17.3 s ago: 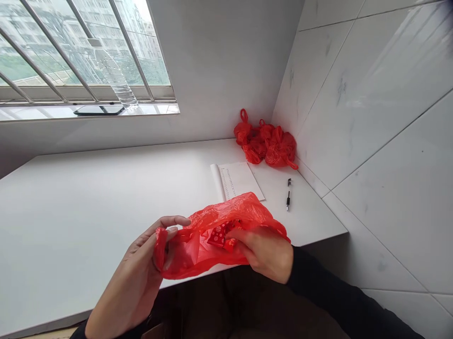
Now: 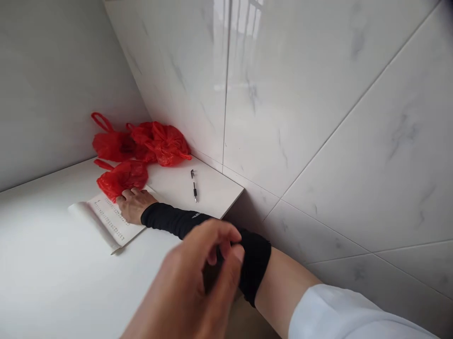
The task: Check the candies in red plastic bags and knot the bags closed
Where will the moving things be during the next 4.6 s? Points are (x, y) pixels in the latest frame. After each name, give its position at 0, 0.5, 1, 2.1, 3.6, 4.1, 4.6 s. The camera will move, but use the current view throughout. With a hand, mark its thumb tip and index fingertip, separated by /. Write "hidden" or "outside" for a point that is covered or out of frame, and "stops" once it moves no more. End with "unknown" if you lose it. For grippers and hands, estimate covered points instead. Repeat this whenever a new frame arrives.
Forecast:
left hand: (235, 246)/(238, 239) (244, 270)/(252, 279) (219, 281)/(221, 288) (227, 237)/(244, 207) unknown

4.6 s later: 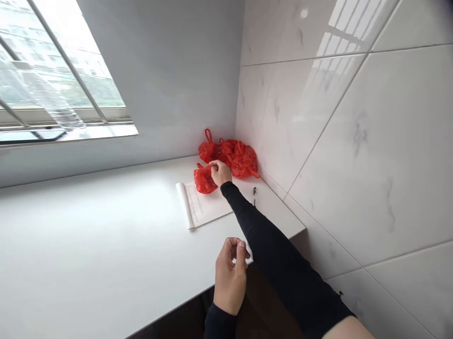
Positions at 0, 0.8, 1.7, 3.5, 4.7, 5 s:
red plastic bag of candies: (205, 180) (193, 205) (176, 254) (177, 265) (182, 270) (185, 261)
left hand: (238, 237)/(238, 247) (168, 218)/(161, 220) (143, 244)/(149, 224) (152, 245)/(154, 236) (164, 259)/(182, 246) (160, 254)/(174, 238)
right hand: (206, 167)/(208, 164) (196, 206)/(196, 203) (202, 222)/(202, 221) (202, 244)/(201, 247) (193, 250)/(188, 245) (197, 273)/(184, 279)

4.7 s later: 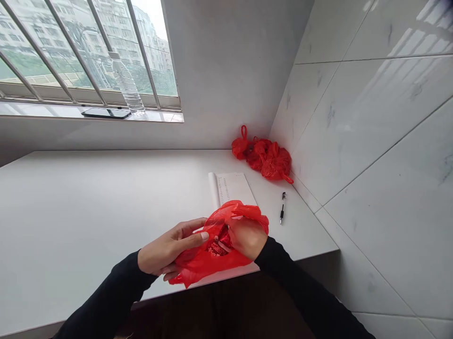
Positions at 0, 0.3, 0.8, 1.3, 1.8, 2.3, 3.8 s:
red plastic bag of candies: (216, 247) (219, 240) (218, 245) (213, 251) (222, 255) (223, 251) (217, 257)
left hand: (210, 232)/(219, 225) (206, 227)/(211, 217) (185, 251)/(190, 215) (173, 288)/(173, 230) (209, 236)/(214, 208) (230, 251)/(234, 215) (218, 213)/(230, 221)
right hand: (224, 232)/(220, 227) (227, 254)/(215, 255) (257, 231)/(253, 209) (278, 215)/(280, 202) (223, 257)/(213, 237) (234, 240)/(228, 235) (240, 242)/(247, 249)

